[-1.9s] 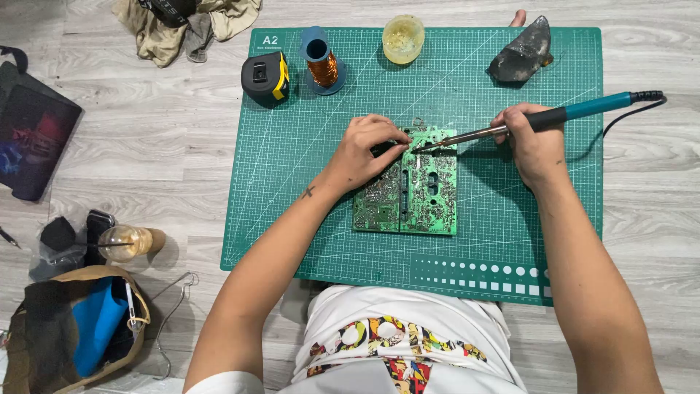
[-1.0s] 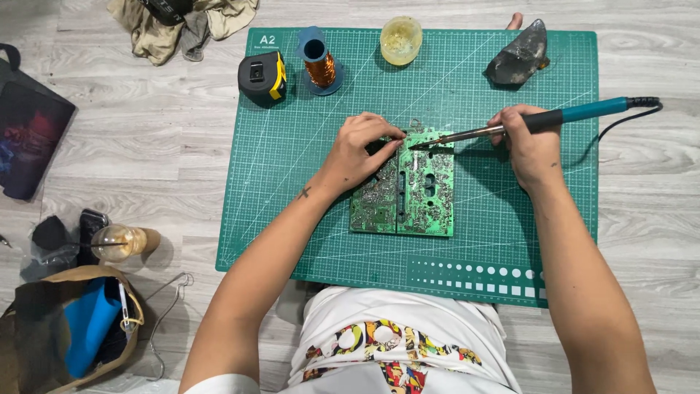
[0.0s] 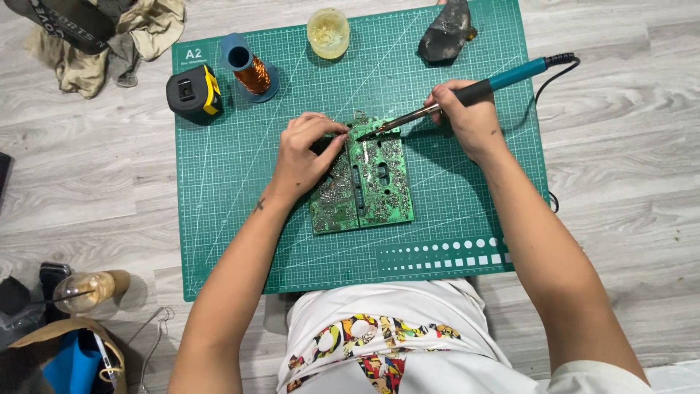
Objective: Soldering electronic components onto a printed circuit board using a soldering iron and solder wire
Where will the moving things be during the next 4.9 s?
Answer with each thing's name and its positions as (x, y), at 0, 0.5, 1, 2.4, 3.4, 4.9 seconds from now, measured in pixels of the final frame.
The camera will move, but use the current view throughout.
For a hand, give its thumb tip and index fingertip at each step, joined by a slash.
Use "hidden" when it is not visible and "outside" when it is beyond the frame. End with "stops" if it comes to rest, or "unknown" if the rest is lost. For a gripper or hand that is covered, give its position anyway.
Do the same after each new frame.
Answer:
teal and black soldering iron: (466, 95) (506, 107) (516, 109) (526, 103) (519, 105) (519, 104)
left hand: (345, 135)/(348, 132) (374, 130)/(373, 126) (379, 129)/(379, 124) (391, 133)/(392, 128) stops
right hand: (433, 83)/(429, 103) (473, 94)/(467, 110) (485, 95)/(482, 109) (498, 85)/(487, 105) (487, 90)/(479, 109) (486, 91)/(480, 110)

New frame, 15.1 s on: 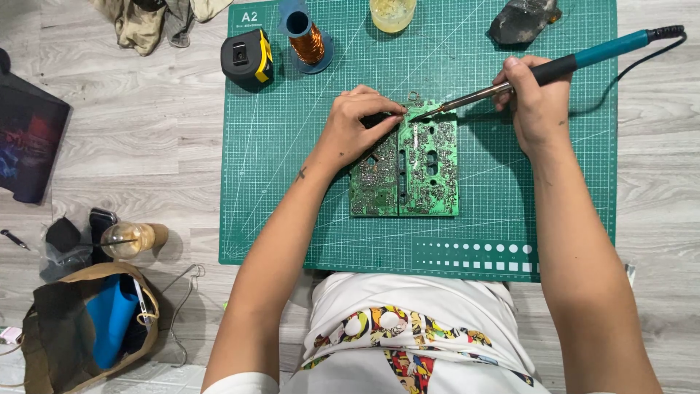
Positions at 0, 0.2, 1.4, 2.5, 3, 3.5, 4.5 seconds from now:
right hand: (508, 60)/(501, 83) (508, 60)/(502, 82) (498, 67)/(489, 85) (495, 64)/(494, 84) (497, 63)/(495, 81) (496, 63)/(494, 81) (504, 62)/(502, 81)

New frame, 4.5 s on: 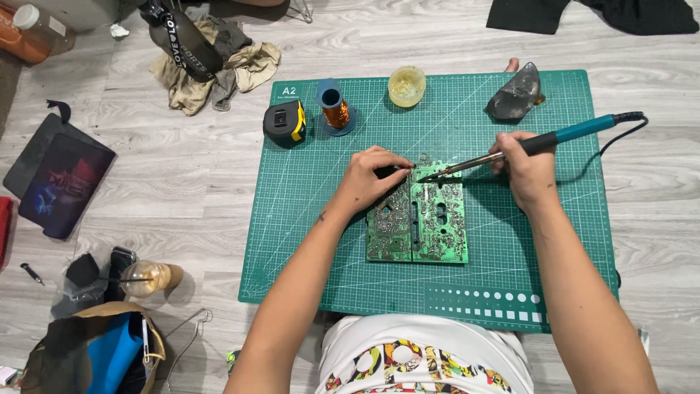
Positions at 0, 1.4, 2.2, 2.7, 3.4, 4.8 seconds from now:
left hand: (409, 172)/(413, 165) (412, 170)/(412, 166) (399, 176)/(399, 172) (403, 178)/(405, 172) stops
right hand: (499, 132)/(498, 147) (512, 130)/(507, 147) (492, 141)/(490, 155) (490, 139)/(489, 151) stops

